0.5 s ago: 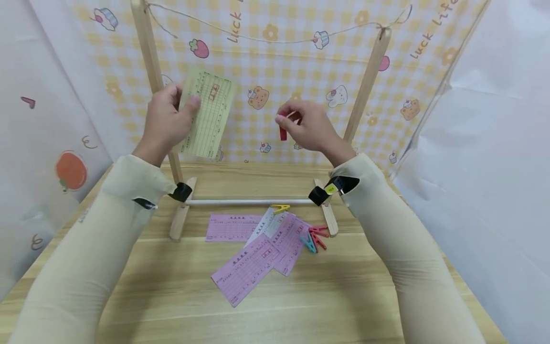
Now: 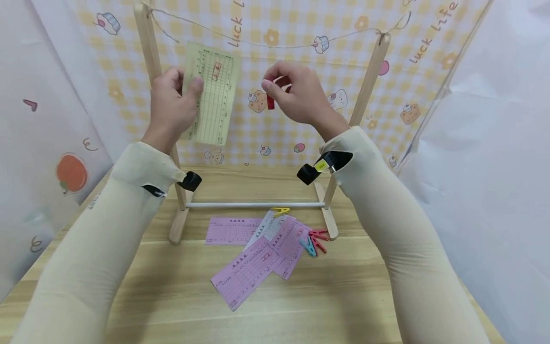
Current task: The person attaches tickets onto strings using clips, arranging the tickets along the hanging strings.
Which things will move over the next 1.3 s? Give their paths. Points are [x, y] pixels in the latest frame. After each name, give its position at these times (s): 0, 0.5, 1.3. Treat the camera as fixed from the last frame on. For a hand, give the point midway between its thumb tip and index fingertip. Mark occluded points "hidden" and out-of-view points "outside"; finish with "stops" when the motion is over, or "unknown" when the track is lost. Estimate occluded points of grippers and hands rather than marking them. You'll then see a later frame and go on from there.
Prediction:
yellow paper ticket: [210, 96] [203, 76] [200, 71]
red clothespin: [271, 98] [248, 44] [216, 10]
left hand: [195, 78] [185, 60] [182, 46]
right hand: [260, 81] [240, 22] outside

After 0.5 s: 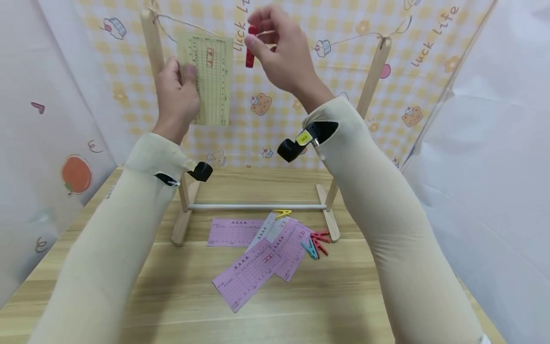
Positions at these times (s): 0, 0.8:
red clothespin: [251, 49] [220, 16]
left hand: [190, 64] [186, 50]
right hand: [243, 27] outside

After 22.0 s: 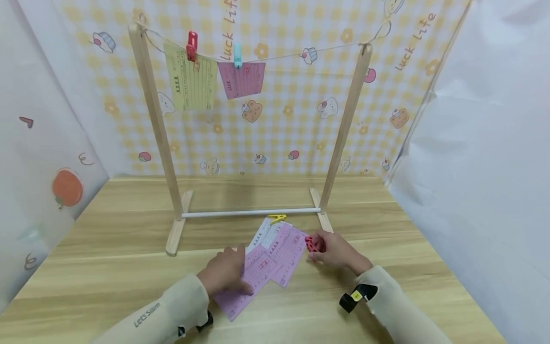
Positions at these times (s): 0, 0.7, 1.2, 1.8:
pink paper ticket: [245, 282] [244, 283] [242, 278] [242, 270]
left hand: [243, 277] [239, 282] [239, 278] [248, 258]

